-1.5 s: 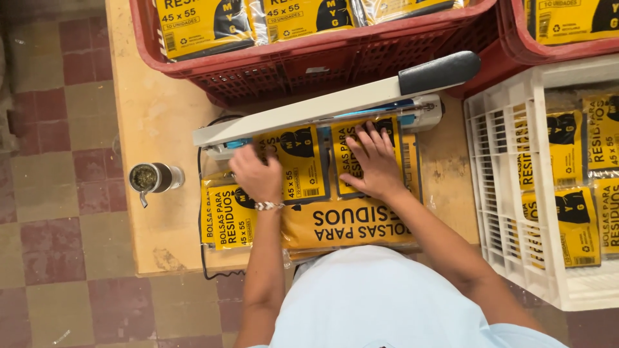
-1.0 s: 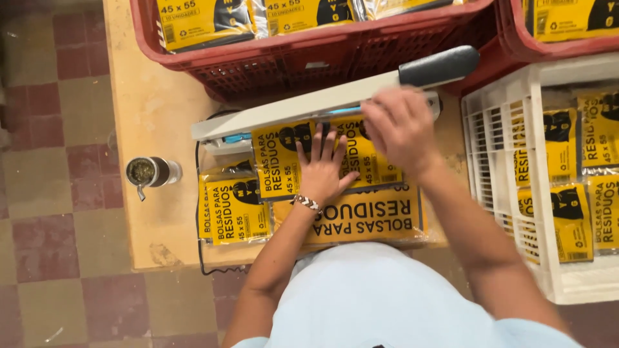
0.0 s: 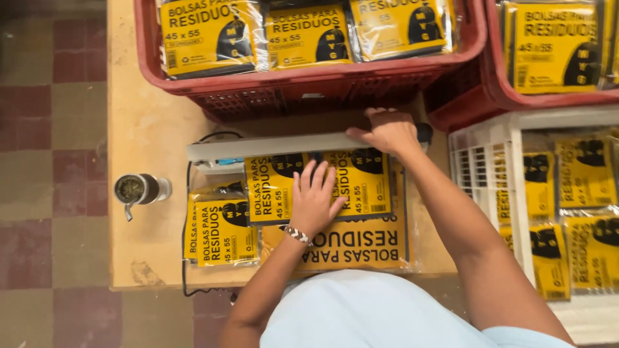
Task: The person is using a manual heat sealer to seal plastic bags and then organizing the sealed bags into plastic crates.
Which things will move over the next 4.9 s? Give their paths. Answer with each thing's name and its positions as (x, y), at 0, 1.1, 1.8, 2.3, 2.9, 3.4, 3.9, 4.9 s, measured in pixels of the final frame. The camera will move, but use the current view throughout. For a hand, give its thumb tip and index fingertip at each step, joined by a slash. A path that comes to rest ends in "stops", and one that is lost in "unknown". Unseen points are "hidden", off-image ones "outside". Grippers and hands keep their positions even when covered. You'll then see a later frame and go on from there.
white heat sealer lever with dark grip: (309, 143) (316, 142) (310, 151) (329, 136) stops
yellow 45x55 trash bag pack: (278, 187) (284, 188) (282, 189) (284, 205) (390, 243) (569, 181) hidden hidden
yellow 45x55 trash bag pack: (357, 183) (359, 184) (359, 184) (355, 182) (386, 213) (573, 188) hidden hidden
yellow 45x55 trash bag pack: (228, 231) (228, 231) (228, 231) (228, 231) (228, 231) (228, 231) (229, 221) (246, 269)
left hand: (347, 196)/(334, 168) (266, 183)/(248, 178) (268, 188)/(246, 180) (262, 206)/(261, 206) (369, 242)/(364, 222) (312, 238)/(310, 236) (226, 215)/(196, 218) (210, 284)/(211, 264)
right hand: (348, 130)/(367, 117) (347, 134)/(372, 124) (367, 122)/(373, 118) (355, 189)/(379, 178) (418, 270)/(430, 241) (582, 188)/(594, 178) unknown

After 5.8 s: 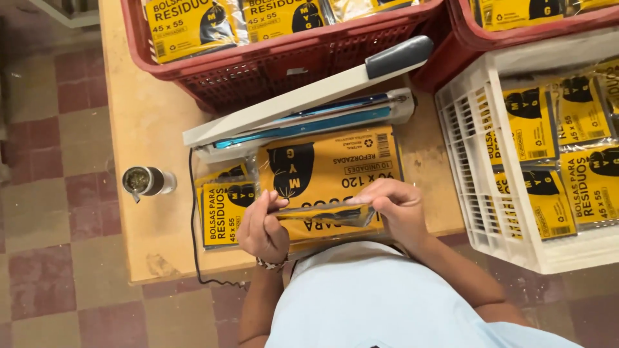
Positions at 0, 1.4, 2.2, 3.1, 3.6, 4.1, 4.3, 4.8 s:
white heat sealer lever with dark grip: (309, 95) (309, 95) (309, 95) (305, 103) (299, 112) stops
yellow 45x55 trash bag pack: (311, 217) (275, 164) (276, 162) (275, 158) (276, 161) (276, 160) (277, 162) (277, 166)
yellow 45x55 trash bag pack: (334, 214) (347, 150) stops
left hand: (262, 212)/(266, 194) (236, 145)/(235, 146) (235, 144)/(232, 145) (236, 145)/(230, 146) (237, 145)/(230, 147) (250, 154)/(235, 157) (252, 155)/(240, 158) (252, 161)/(244, 160)
right hand: (375, 197)/(362, 199) (369, 108)/(382, 98) (318, 150)/(323, 114) (342, 74)/(362, 82) (337, 87)/(347, 84) (331, 89)/(348, 82) (331, 90)/(348, 82) (331, 95)/(348, 84)

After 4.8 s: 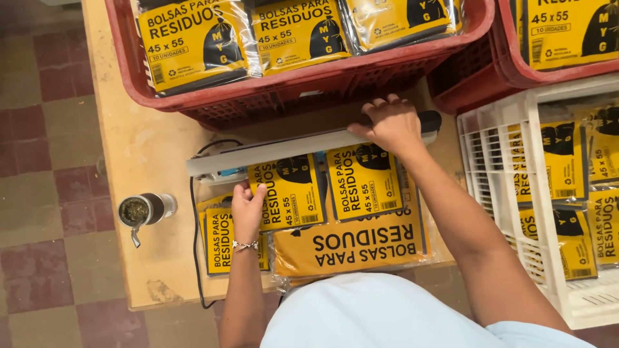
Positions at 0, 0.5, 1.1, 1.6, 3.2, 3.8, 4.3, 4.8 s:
white heat sealer lever with dark grip: (314, 144) (316, 147) (334, 154) stops
yellow 45x55 trash bag pack: (286, 192) (289, 195) (295, 213) (374, 222) hidden hidden hidden hidden
yellow 45x55 trash bag pack: (364, 181) (364, 181) (364, 178) (366, 211) hidden hidden hidden hidden
yellow 45x55 trash bag pack: (233, 240) (233, 240) (233, 240) (233, 240) (245, 243) (316, 257) (346, 232) (305, 208)
yellow 45x55 trash bag pack: hidden hidden hidden hidden hidden (322, 247) (355, 220) (368, 199)
left hand: (261, 189)/(251, 185) (272, 187)/(245, 186) (276, 218)/(271, 199) (361, 223)/(346, 198) (230, 241)/(213, 236) (286, 253)/(282, 241) (309, 218)/(306, 212) (268, 194)/(271, 193)
right hand: (350, 127)/(369, 113) (348, 131)/(364, 115) (372, 187)/(392, 167) (418, 220)/(412, 208) unknown

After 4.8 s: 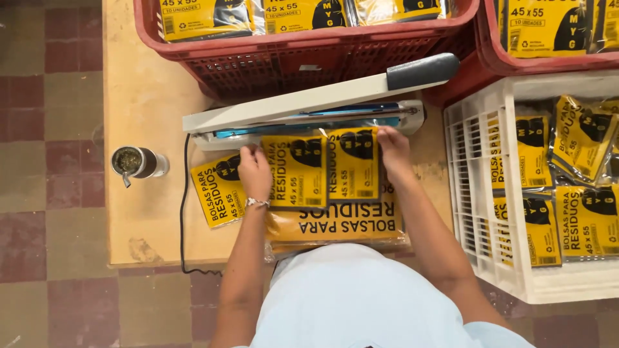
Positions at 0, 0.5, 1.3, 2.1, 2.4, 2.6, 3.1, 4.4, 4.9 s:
white heat sealer lever with dark grip: (322, 97) (322, 97) (322, 97) (317, 101) (309, 110) (306, 112) (311, 107) (312, 111) (317, 95)
yellow 45x55 trash bag pack: (293, 171) (280, 158) stops
yellow 45x55 trash bag pack: (353, 164) (351, 153) stops
left hand: (259, 152)/(261, 152) (241, 141)/(244, 140) (241, 135)/(243, 137) (243, 134)/(242, 136) (242, 137)/(242, 139) (244, 138)/(243, 141) (254, 147)/(246, 150) (257, 153)/(249, 150) (259, 157)/(245, 149)
right hand: (372, 133)/(370, 128) (351, 143)/(361, 117) (320, 176)/(327, 136) (361, 78)/(370, 80) (360, 92)/(362, 86) (355, 92)/(360, 84) (342, 95)/(364, 87) (343, 101)/(363, 93) (381, 111)/(380, 114)

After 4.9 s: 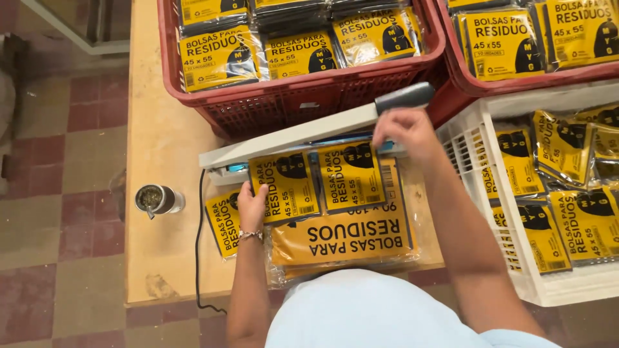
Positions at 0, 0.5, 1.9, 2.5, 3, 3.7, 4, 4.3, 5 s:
yellow 45x55 trash bag pack: (285, 186) (308, 188) outside hidden hidden hidden hidden hidden hidden
yellow 45x55 trash bag pack: (352, 175) (349, 182) outside hidden hidden hidden hidden hidden hidden
yellow 45x55 trash bag pack: (235, 221) (235, 221) (235, 221) (231, 214) (227, 211) (302, 225) stops
stack of yellow trash bag packs: (220, 59) (220, 59) (220, 59) (220, 59) (220, 59) (218, 64) (219, 64) (211, 65) (197, 26)
left hand: (267, 186)/(254, 180) (291, 200)/(284, 186) (325, 224)/(321, 211) (228, 234)/(210, 236) (211, 217)/(208, 219) (274, 227)/(270, 219) (270, 230)/(267, 221) (261, 238)/(260, 229) (224, 227)/(226, 220)
right hand: (372, 133)/(372, 136) (357, 183)/(356, 173) (551, 158)/(601, 152) unknown

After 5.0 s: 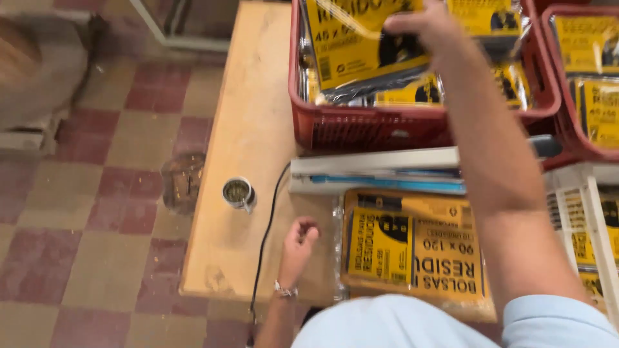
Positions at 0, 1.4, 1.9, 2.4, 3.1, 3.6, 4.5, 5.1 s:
yellow 45x55 trash bag pack: (380, 246) (380, 246) (391, 244) (483, 275) (453, 215) (457, 214) (446, 217) (445, 213)
yellow 45x55 trash bag pack: hidden (308, 241) (344, 233) (425, 283) (370, 218) (376, 207) (371, 206) (378, 204)
stack of yellow trash bag packs: (368, 41) (307, 242) stops
left hand: (316, 230)/(315, 223) (295, 228)/(283, 232) (328, 233)/(330, 231) (387, 253)/(391, 257) (342, 193)/(338, 194) (343, 180)/(340, 181) (343, 180)/(339, 181) (416, 216)/(413, 193)
right hand: (381, 25)/(401, 18) (406, 220)/(426, 210) (415, 218)/(421, 218) (529, 258)/(546, 250) (447, 196)/(457, 187) (387, 213)/(391, 189) (471, 207)/(488, 199) (469, 186)/(473, 188)

